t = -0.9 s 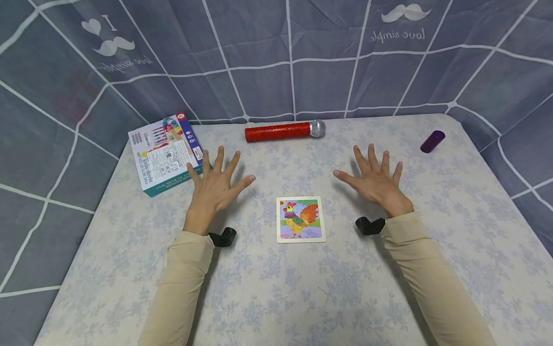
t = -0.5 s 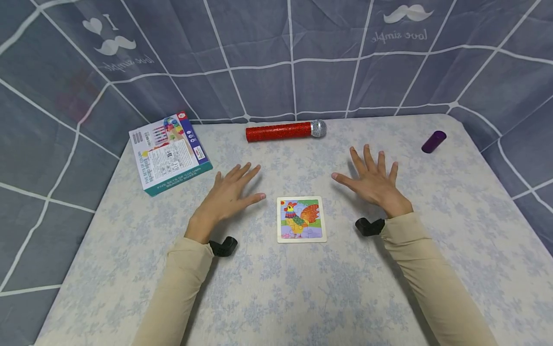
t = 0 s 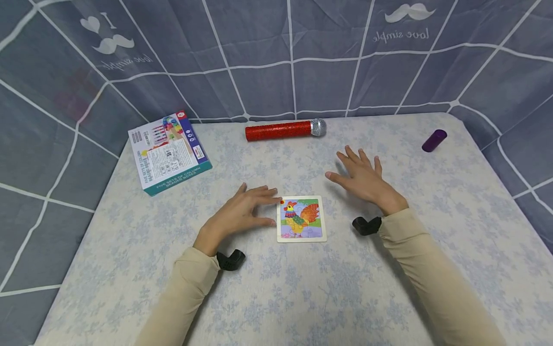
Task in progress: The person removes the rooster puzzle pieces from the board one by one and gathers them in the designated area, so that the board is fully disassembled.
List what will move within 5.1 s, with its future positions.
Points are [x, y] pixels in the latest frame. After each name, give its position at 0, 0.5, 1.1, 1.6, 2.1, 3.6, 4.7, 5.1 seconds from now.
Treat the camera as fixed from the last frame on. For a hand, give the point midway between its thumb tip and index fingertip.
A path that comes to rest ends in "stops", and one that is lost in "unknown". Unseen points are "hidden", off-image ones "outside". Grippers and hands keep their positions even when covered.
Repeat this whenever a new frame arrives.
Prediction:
puzzle piece with sun and rooster head: [287, 205] [287, 205] [287, 205] [288, 205] [287, 205] [288, 205] [324, 201] [336, 200]
left hand: [275, 213] [276, 220] [276, 222] stops
right hand: [331, 162] [312, 183] [291, 202] [287, 208] [287, 207] [285, 205] [322, 195] [333, 195]

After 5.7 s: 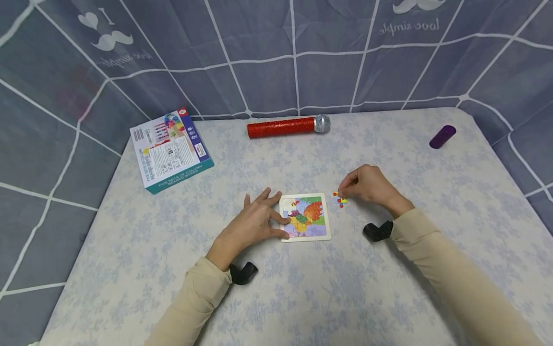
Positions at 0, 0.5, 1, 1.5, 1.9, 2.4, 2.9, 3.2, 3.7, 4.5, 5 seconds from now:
blue sky puzzle piece: [302, 203] [302, 203] [302, 203] [301, 204] [300, 205] [300, 206] [301, 204] [302, 202] [323, 201] [358, 200] [358, 199]
right hand: [338, 194] [330, 191] [303, 205] [301, 207] [298, 208] [298, 207] [297, 206] [295, 203] [318, 196] [351, 195] [353, 193]

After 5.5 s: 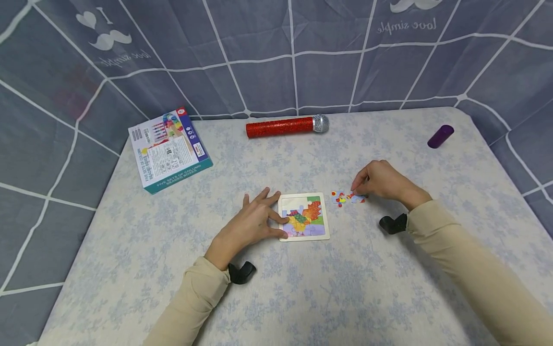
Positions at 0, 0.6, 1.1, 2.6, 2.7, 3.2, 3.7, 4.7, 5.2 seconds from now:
green and red tail-tip puzzle piece: [314, 202] [314, 202] [314, 202] hidden [315, 204] [316, 204] [344, 199] [377, 197] [377, 198]
right hand: [352, 192] [340, 190] [308, 200] [307, 200] [310, 201] [309, 199] [339, 192] [370, 191] [371, 191]

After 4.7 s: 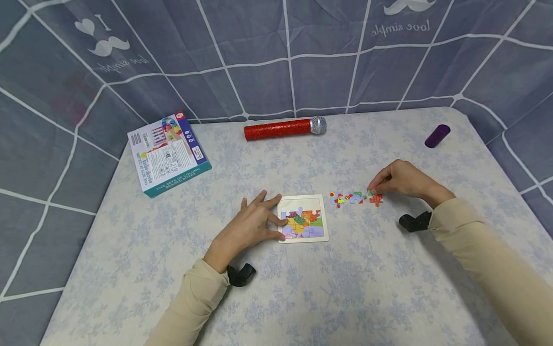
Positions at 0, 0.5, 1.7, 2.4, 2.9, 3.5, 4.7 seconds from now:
blue and green rooster-chest puzzle piece: [289, 217] [289, 217] [289, 217] [288, 218] [288, 217] [289, 219] [340, 216]
right hand: [368, 191] [369, 191] [289, 217] [289, 219] [289, 218] [291, 218] [342, 214]

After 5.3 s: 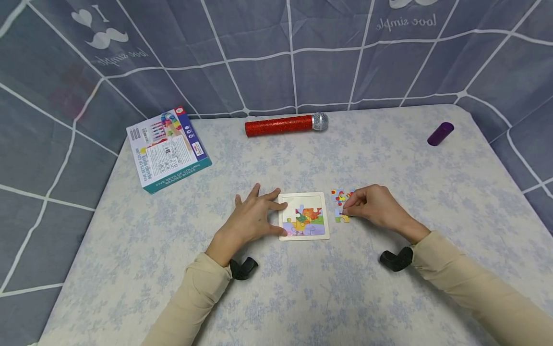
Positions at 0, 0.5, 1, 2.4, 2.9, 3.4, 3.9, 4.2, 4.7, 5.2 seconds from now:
multicolored rooster-body puzzle piece: [302, 215] [302, 215] [302, 215] [302, 216] [302, 215] [302, 215] [303, 217] [316, 216] [347, 215] [360, 215]
right hand: [343, 212] [343, 213] [328, 209] [305, 215] [305, 216] [304, 213] [306, 215] [320, 212] [350, 209] [364, 209]

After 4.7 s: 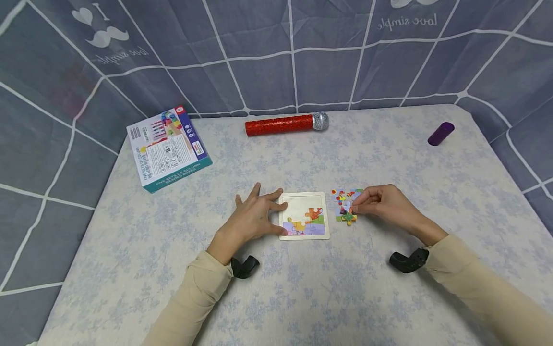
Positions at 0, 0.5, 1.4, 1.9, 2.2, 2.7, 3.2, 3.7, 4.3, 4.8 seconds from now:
multicolored rooster-body puzzle piece: [347, 214] [361, 214] stops
orange and green lower-tail puzzle piece: [315, 215] [315, 215] [315, 215] [315, 215] [315, 215] [315, 215] [315, 215] [315, 216] [324, 211] [361, 210]
right hand: [350, 209] [365, 209] [363, 210] [364, 208] [355, 206] [322, 211] [317, 216] [320, 216] [330, 208] [363, 206]

